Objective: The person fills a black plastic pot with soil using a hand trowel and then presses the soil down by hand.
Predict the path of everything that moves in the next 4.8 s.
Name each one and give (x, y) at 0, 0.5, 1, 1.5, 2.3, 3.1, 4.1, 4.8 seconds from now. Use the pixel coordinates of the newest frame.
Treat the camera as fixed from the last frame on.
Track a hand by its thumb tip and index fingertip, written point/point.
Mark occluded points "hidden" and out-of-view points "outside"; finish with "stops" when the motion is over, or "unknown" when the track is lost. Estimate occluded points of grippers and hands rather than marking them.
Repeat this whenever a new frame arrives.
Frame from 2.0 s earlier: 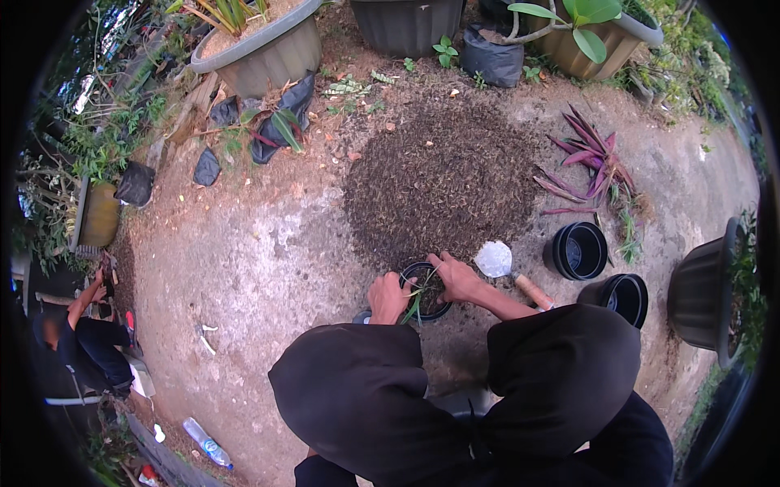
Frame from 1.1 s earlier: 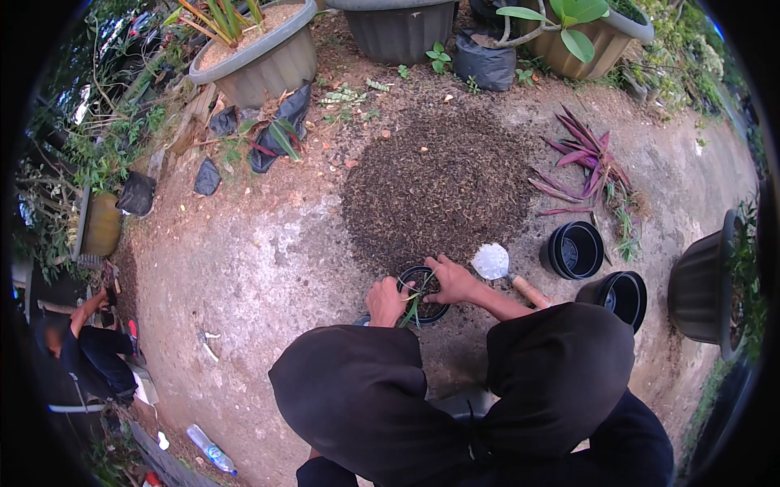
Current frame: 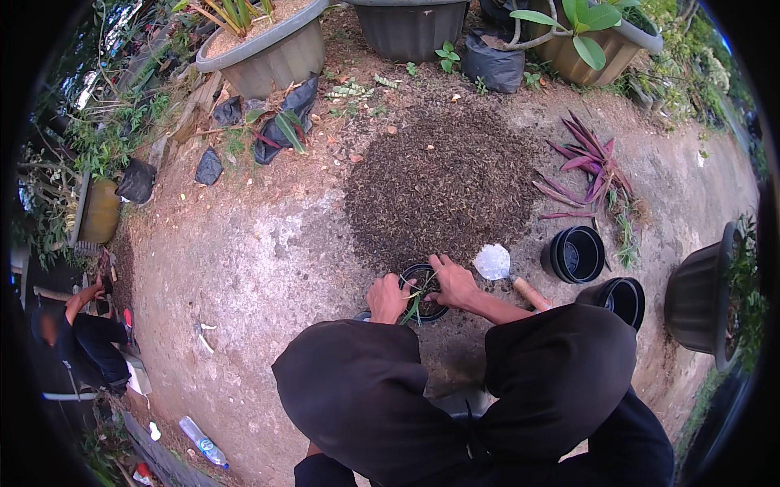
small black pot with green seedling: (423, 292) (423, 292) (361, 233) (299, 195) (300, 187) stops
black plastic pot: (576, 254) (576, 254) (576, 254) (576, 254) (576, 254) (576, 254) (574, 252) (577, 214)
left hand: (414, 281)/(394, 288) (402, 289)/(400, 289) (336, 238)/(337, 227) (279, 205)/(284, 202) (361, 178)/(351, 189) (552, 238)/(537, 238) (553, 243)/(545, 238) (557, 192)/(545, 188)
right hand: (430, 300)/(435, 265) (444, 291)/(439, 268) (393, 228)/(383, 209) (318, 192)/(313, 180) (447, 197)/(433, 186) (578, 243)/(584, 230) (582, 231)/(575, 210) (576, 185)/(580, 178)

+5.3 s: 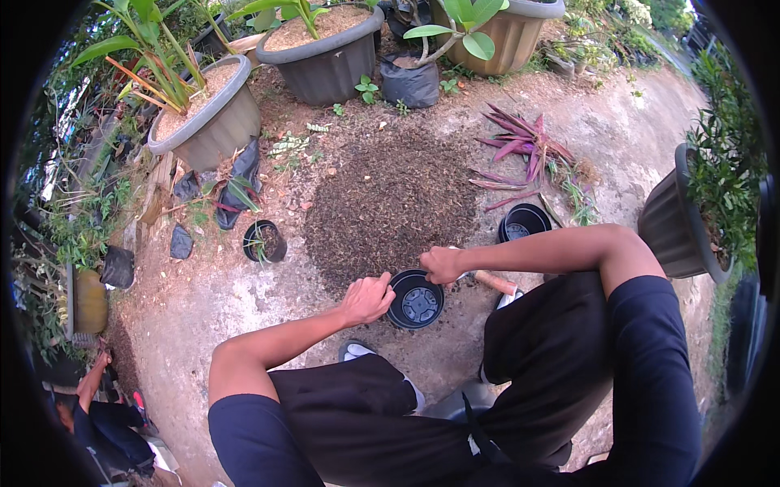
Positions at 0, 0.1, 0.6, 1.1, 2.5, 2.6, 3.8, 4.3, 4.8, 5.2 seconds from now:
black plastic pot: (414, 300) (407, 309) (381, 323) (368, 317) (354, 323) (353, 324) (346, 318) (349, 317) stops
metal hand trowel with wooden handle: (480, 276) (480, 276) (462, 271) (470, 259) (447, 270) (438, 259) (429, 260) (443, 286) (442, 262) (424, 233)
left hand: (392, 288)/(384, 284) (387, 295)/(378, 292) (374, 303)/(372, 299) (365, 298)/(364, 292) (353, 304)/(352, 299) (352, 304)/(349, 300) (344, 299)/(344, 294) (349, 297)/(348, 293) stops
right hand: (428, 279)/(435, 277) (421, 290)/(432, 292) (483, 300)/(494, 288) (498, 281)/(500, 267) (470, 269)/(479, 259) (463, 257)/(471, 249) (456, 253)/(462, 244) (470, 275)/(476, 262) (466, 256)/(471, 242) (453, 229)/(460, 220)

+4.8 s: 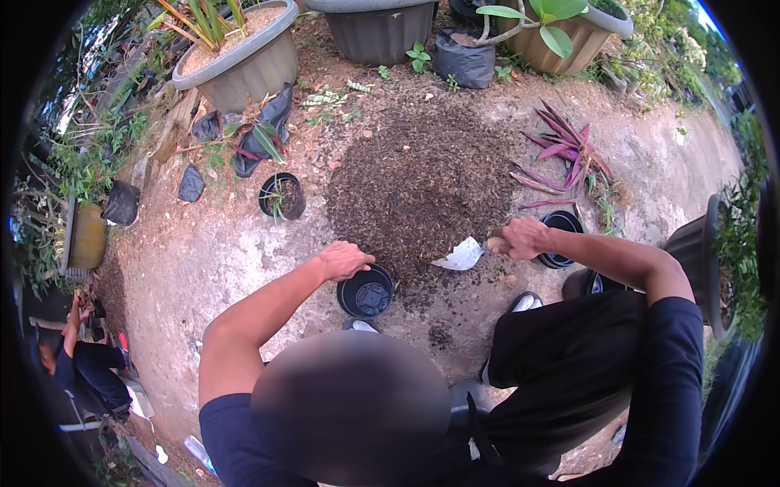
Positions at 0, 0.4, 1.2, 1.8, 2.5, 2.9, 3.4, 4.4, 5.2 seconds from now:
metal hand trowel with wooden handle: (470, 252) (460, 219) (470, 253) (448, 197) (450, 272) (457, 250) (446, 205) (478, 244) (462, 232)
right hand: (496, 251)/(502, 238) (491, 222)/(498, 214) (501, 247)/(503, 233) (490, 202)/(495, 190) (478, 263)/(487, 252) (485, 244)/(489, 232) (485, 213)/(491, 206) (502, 236)/(506, 221) (499, 226)/(504, 213)

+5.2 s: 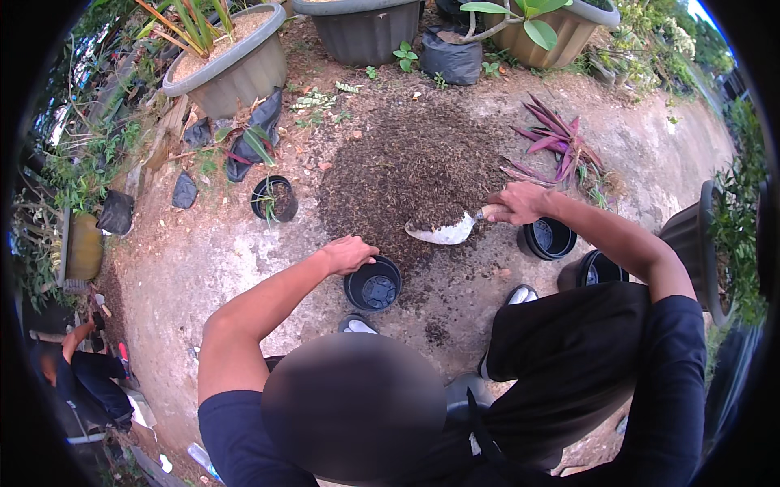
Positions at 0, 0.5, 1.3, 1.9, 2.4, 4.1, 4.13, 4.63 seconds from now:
black plastic pot: (373, 282) (395, 276) (417, 281) stops
metal hand trowel with wooden handle: (455, 228) (465, 255) (469, 242) (452, 219) (451, 241) (484, 239) (482, 233) (490, 230)
left hand: (375, 262)/(373, 256) (388, 255)/(378, 253) (405, 265)/(388, 268) (401, 263)/(388, 272) stops
right hand: (492, 220)/(496, 206) (497, 255)/(502, 241) (491, 240)/(500, 234) (492, 201)/(495, 191) (469, 233)/(476, 219) (498, 226)/(504, 216) (498, 224)/(503, 214) (506, 218)/(508, 210)

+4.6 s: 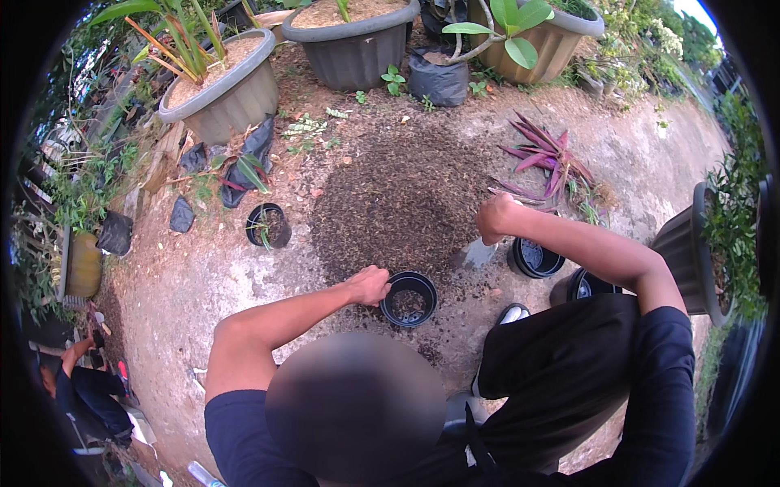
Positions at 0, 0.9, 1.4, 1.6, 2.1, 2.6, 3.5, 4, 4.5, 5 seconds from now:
metal hand trowel with wooden handle: (478, 252) (468, 266) (474, 268) (473, 265) (465, 256) (459, 259) (459, 251) (464, 237) (433, 271) (427, 278)
right hand: (493, 239)/(495, 231) (483, 254)/(488, 242) (484, 258)/(498, 249) (485, 253)/(499, 243) (478, 249)/(495, 236) (481, 260)/(496, 249) (484, 244)/(496, 237) (495, 227)/(500, 209) (462, 248)/(466, 232) (452, 267)/(456, 256)

